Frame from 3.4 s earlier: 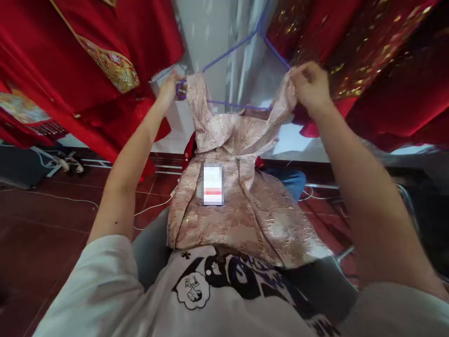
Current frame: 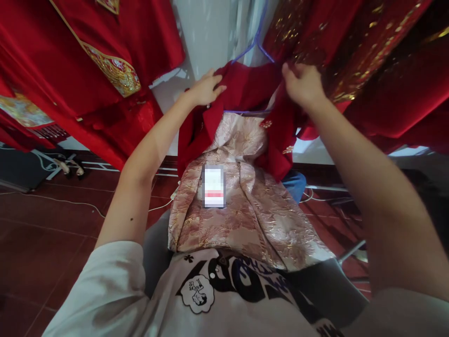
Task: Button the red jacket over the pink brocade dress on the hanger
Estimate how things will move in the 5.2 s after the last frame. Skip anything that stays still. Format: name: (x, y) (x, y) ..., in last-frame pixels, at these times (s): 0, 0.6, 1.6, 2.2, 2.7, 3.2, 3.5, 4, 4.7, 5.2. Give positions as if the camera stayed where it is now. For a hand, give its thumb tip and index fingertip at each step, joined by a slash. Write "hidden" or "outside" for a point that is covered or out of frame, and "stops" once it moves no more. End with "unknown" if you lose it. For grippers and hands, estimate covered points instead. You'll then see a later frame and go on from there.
red jacket with flower clasps: (244, 95) (246, 97) (242, 120) stops
left hand: (223, 89)/(220, 93) (224, 99)/(217, 95) (232, 110)/(234, 97) (230, 111)/(228, 109) (235, 113)/(232, 110) (237, 113)/(233, 110) (233, 115)/(231, 111) (232, 115)/(232, 113) (233, 111)/(232, 109) (234, 112)/(235, 110)
right hand: (281, 70)/(286, 82) (253, 88)/(261, 82) (225, 104)/(234, 99) (222, 110)/(230, 98) (222, 110)/(231, 100) (225, 110)/(233, 103) (223, 113)/(234, 104) (222, 116)/(235, 101) (225, 110)/(230, 101) (226, 106)/(232, 99)

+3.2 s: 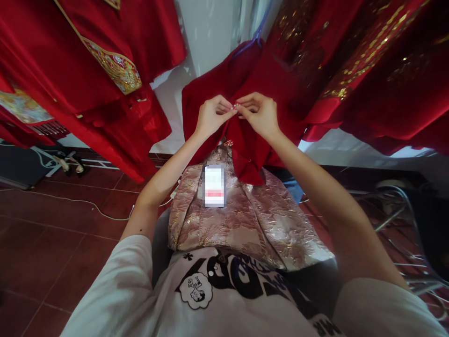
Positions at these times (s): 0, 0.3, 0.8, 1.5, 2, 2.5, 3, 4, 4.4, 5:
left hand: (238, 111)/(234, 108) (234, 113)/(232, 110) (233, 114)/(233, 112) (234, 110)/(233, 107) (235, 111)/(236, 108) (236, 114)/(234, 113) (230, 141)/(220, 139) (204, 138)/(201, 129) (206, 138)/(203, 129) (209, 132)/(209, 128)
right hand: (226, 108)/(235, 101) (225, 111)/(235, 102) (224, 114)/(236, 99) (226, 108)/(232, 99) (227, 105)/(233, 97) (232, 123)/(242, 105) (232, 136)/(240, 126) (221, 138)/(228, 136) (214, 132)/(222, 132) (211, 131)/(217, 132)

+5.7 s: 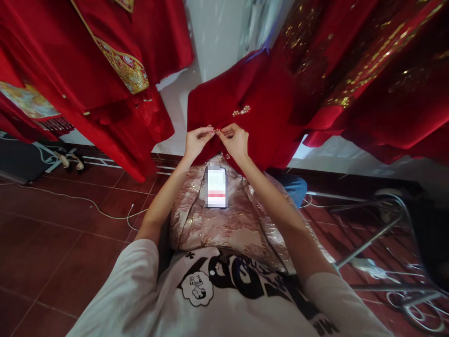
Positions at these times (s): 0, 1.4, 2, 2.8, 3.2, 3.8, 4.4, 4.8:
left hand: (214, 133)/(214, 129) (205, 157)/(201, 154) unknown
right hand: (217, 132)/(221, 134) (226, 160)/(228, 159) (227, 159)/(229, 159) (220, 155)/(220, 156) (220, 159)/(215, 160) (218, 159)/(219, 158) stops

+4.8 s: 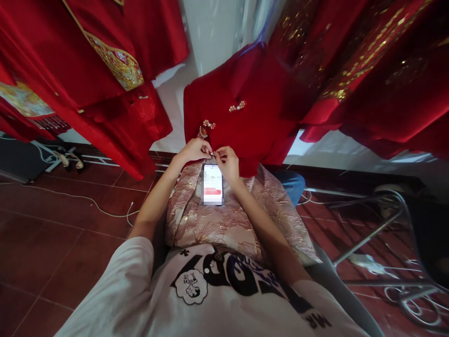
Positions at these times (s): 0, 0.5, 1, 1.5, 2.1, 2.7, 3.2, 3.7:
left hand: (210, 157)/(211, 155) (212, 158)/(211, 153) (215, 152)/(211, 153) (217, 119)/(216, 123) (216, 121)/(213, 126) (240, 112)/(239, 107) (240, 109)/(239, 108) (243, 103)/(241, 107)
right hand: (216, 153)/(216, 154) (219, 155)/(217, 156) (222, 155)/(221, 155) (224, 155)/(223, 155) (224, 155)/(224, 156) (226, 156)/(226, 156) (235, 150)/(234, 150) (239, 92)/(240, 88)

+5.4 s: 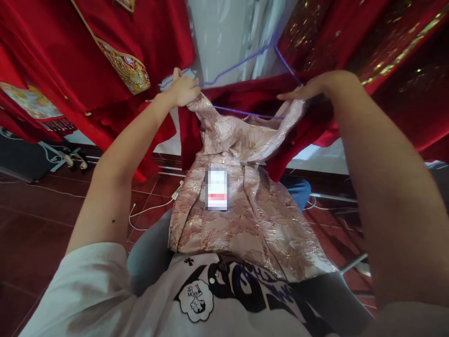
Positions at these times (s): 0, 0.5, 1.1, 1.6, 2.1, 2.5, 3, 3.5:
pink brocade dress: (240, 185) (239, 187) (240, 195) (245, 193) stops
red jacket with flower clasps: (242, 101) (267, 169) stops
left hand: (198, 87)/(197, 101) (200, 82)/(192, 100) (211, 138)/(213, 141) (246, 131)/(246, 134) (235, 127)/(240, 131) (234, 127)/(241, 131) (240, 125)/(242, 131) (256, 103)/(252, 110)

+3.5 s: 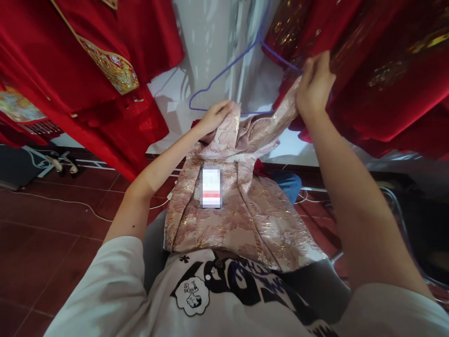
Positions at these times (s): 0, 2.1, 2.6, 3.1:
red jacket with flower clasps: (258, 167) (258, 167) (209, 157) (178, 150)
right hand: (308, 64)/(298, 63) (292, 73)/(290, 84) (291, 71)/(293, 82) (293, 73)/(295, 82)

